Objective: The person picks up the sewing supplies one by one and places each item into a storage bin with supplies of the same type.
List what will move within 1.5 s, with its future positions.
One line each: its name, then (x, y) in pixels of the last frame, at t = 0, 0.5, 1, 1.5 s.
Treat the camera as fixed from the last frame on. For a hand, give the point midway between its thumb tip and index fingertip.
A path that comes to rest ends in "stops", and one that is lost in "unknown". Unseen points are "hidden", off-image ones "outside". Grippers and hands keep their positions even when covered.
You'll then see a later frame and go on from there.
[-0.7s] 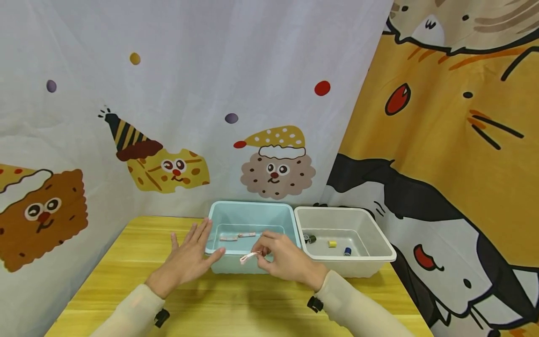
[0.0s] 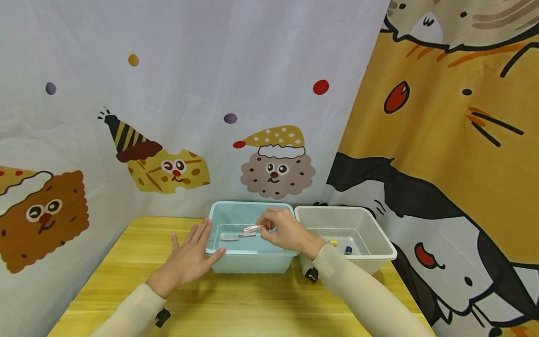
pink and white bundled sewing tape: (253, 228) (254, 218) (254, 213) (254, 210)
right hand: (260, 229) (260, 219) (261, 214) (261, 212)

